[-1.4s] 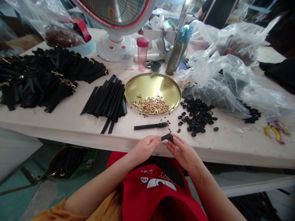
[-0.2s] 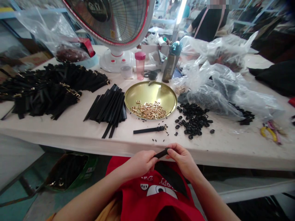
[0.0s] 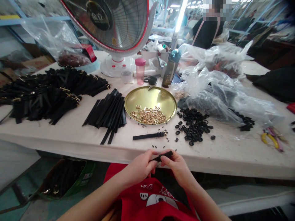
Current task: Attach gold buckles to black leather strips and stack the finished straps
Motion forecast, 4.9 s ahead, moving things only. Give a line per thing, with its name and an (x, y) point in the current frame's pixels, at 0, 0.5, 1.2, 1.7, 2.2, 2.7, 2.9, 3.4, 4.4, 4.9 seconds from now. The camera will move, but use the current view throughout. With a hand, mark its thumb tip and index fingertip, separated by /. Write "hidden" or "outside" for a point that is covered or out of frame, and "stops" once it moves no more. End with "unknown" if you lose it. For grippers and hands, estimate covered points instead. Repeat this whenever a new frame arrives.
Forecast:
black leather strip: (159, 158) (150, 133) (150, 135) (154, 145) (153, 145) (147, 137) (148, 141) (151, 149) (160, 147) (162, 152)
gold buckle: hidden (162, 118) (156, 135) (163, 144) (159, 142) (155, 139) (154, 143) (159, 151) (157, 148) (158, 153)
small black keeper loop: (163, 157) (151, 132) hidden hidden hidden hidden hidden hidden hidden hidden
left hand: (157, 162)/(160, 157) (146, 136)/(148, 139) (155, 138)/(153, 140) (162, 151)/(159, 154) (161, 150)/(161, 152) (153, 141)/(153, 143) (153, 145)/(153, 146) (154, 155)/(156, 153) (159, 151)/(158, 155) (159, 157)/(157, 161)
right hand: (161, 157)/(161, 155) (162, 119)/(163, 121) (157, 137)/(153, 137) (161, 144)/(159, 139) (158, 145)/(155, 132) (154, 143)/(153, 138) (154, 144)/(153, 142) (156, 158)/(155, 146) (161, 148)/(162, 153) (162, 153)/(163, 157)

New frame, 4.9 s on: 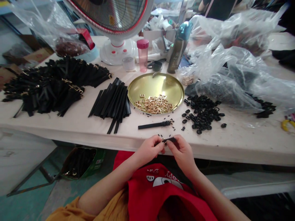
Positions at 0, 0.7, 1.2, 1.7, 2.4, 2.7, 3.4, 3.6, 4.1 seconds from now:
black leather strip: (168, 141) (169, 146) (166, 145) (169, 142) (170, 139) (169, 132) (166, 132) (167, 133) (168, 146)
gold buckle: (164, 141) (165, 147) (163, 146) (165, 143) (165, 139) hidden hidden hidden hidden
small black keeper loop: hidden hidden hidden hidden hidden (189, 105) (190, 109) (182, 129) (178, 143)
left hand: (165, 145)/(163, 148) (168, 152)/(164, 153) (164, 150)/(161, 151) (168, 148)/(161, 150) (169, 142)/(168, 132) (168, 134)/(170, 130) (168, 133)/(168, 136) (173, 135)/(172, 137) (170, 148)/(168, 153)
right hand: (168, 141)/(170, 145) (168, 149)/(167, 147) (168, 144)/(165, 147) (169, 144)/(170, 145) (174, 141)/(171, 145) (173, 132)/(172, 141) (190, 113)/(192, 113) (183, 129)/(183, 126) (179, 140)/(178, 140)

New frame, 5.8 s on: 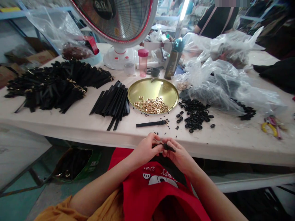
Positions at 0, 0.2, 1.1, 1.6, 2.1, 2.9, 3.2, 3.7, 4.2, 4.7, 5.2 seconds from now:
black leather strip: (165, 146) (164, 149) (161, 146) (163, 153) (163, 154) (163, 155) (163, 157) (162, 153) (161, 154) (162, 155) (162, 158)
gold buckle: (162, 145) (167, 150) (171, 144) (172, 151) (174, 151) (174, 155) (173, 155) (174, 151) (171, 152) (174, 153) (173, 159)
left hand: (162, 146)/(160, 141) (163, 149)/(160, 148) (158, 145)/(157, 145) (160, 153)/(163, 151) (162, 156)/(160, 160) (163, 157)/(158, 164) (164, 159)/(158, 168) (165, 157)/(160, 162) (162, 157)/(160, 162) (163, 163)/(162, 166) (162, 160)/(159, 170)
right hand: (168, 142)/(165, 143) (166, 147)/(164, 151) (162, 140)/(163, 141) (163, 148)/(164, 149) (165, 150)/(166, 153) (165, 152)/(166, 155) (165, 155)/(165, 157) (168, 147)/(166, 149) (165, 148)/(164, 148) (166, 150)/(164, 151) (164, 156)/(161, 154)

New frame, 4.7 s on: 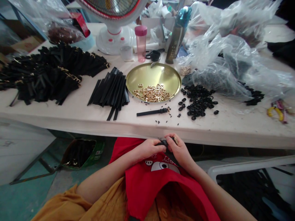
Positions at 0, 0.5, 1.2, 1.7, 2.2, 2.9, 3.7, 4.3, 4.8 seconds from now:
black leather strip: (163, 143) (163, 146) (165, 144) (164, 145) (161, 121) (154, 124) (152, 113) stops
black leather strip: hidden hidden hidden hidden hidden (112, 93) (145, 117) (149, 130) (156, 127)
gold buckle: (175, 141) (174, 146) (177, 144) (175, 150) (168, 119) (168, 118) stops
left hand: (165, 150)/(163, 153) (164, 147)/(160, 157) (166, 147)/(162, 152) (168, 152)/(166, 157) (160, 117)/(157, 118) (118, 94)/(116, 95) (149, 120)/(150, 121) (163, 120)/(169, 125) (167, 118)/(167, 121)
right hand: (167, 138)/(165, 138) (166, 143)/(162, 141) (167, 141)/(163, 137) (168, 146)/(162, 142) (167, 113)/(166, 110) (163, 120)/(168, 108) (170, 123)/(171, 132) (178, 115)/(178, 120) (188, 110)/(188, 111)

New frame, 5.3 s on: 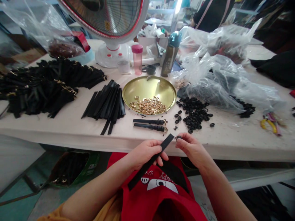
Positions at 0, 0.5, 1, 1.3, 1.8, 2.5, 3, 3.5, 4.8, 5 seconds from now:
black leather strip: (151, 161) (160, 139) (158, 136) (160, 140) (162, 149) (162, 151) (160, 149) (156, 131) (145, 121) (145, 123)
small black keeper loop: (178, 138) (176, 138) (172, 136) (171, 137) (171, 143) (170, 148) (167, 146) (159, 129) (147, 119) (147, 121)
left hand: (164, 149)/(169, 150) (161, 141)/(163, 149) (158, 136)/(162, 144) (160, 142)/(158, 147) (161, 150)/(160, 159) (159, 150)/(157, 159) (160, 151)/(159, 157) (152, 133)/(151, 124) (144, 123)/(146, 125) (144, 125)/(145, 127)
right hand: (177, 140)/(179, 139) (178, 136)/(177, 136) (173, 134)/(172, 133) (173, 135)/(173, 136) (172, 144)/(171, 141) (170, 148)/(169, 147) (167, 145)/(166, 144) (154, 131)/(153, 133) (160, 106)/(161, 108) (159, 107)/(161, 109)

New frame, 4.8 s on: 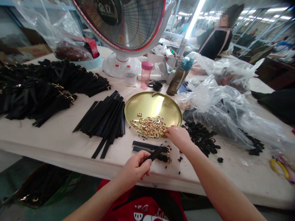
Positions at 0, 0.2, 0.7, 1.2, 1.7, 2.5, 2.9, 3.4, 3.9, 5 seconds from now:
black leather strip: (151, 157) (152, 160) (148, 168) (152, 175) (157, 180) (163, 195) (163, 187) (167, 189) (167, 201) (165, 201)
gold buckle: (165, 132) (165, 133) (169, 154) (163, 178) (170, 176) (161, 196) (160, 188) (160, 192) (160, 204) (160, 203)
left hand: (151, 161)/(152, 162) (151, 165)/(151, 165) (155, 180)/(152, 171) (163, 183)/(159, 183) (157, 188)/(155, 192) (160, 204)/(161, 203) (161, 198)/(160, 199) (164, 200)/(161, 205) (164, 212)/(160, 217) (163, 209)/(157, 215)
right hand: (168, 133)/(169, 135) (167, 135)/(168, 136) (170, 149)/(171, 153) (164, 184)/(165, 185) (172, 177)/(171, 168) (166, 197)/(166, 194) (165, 189)/(165, 190) (166, 194)/(164, 194) (166, 210)/(164, 206) (165, 209)/(164, 206)

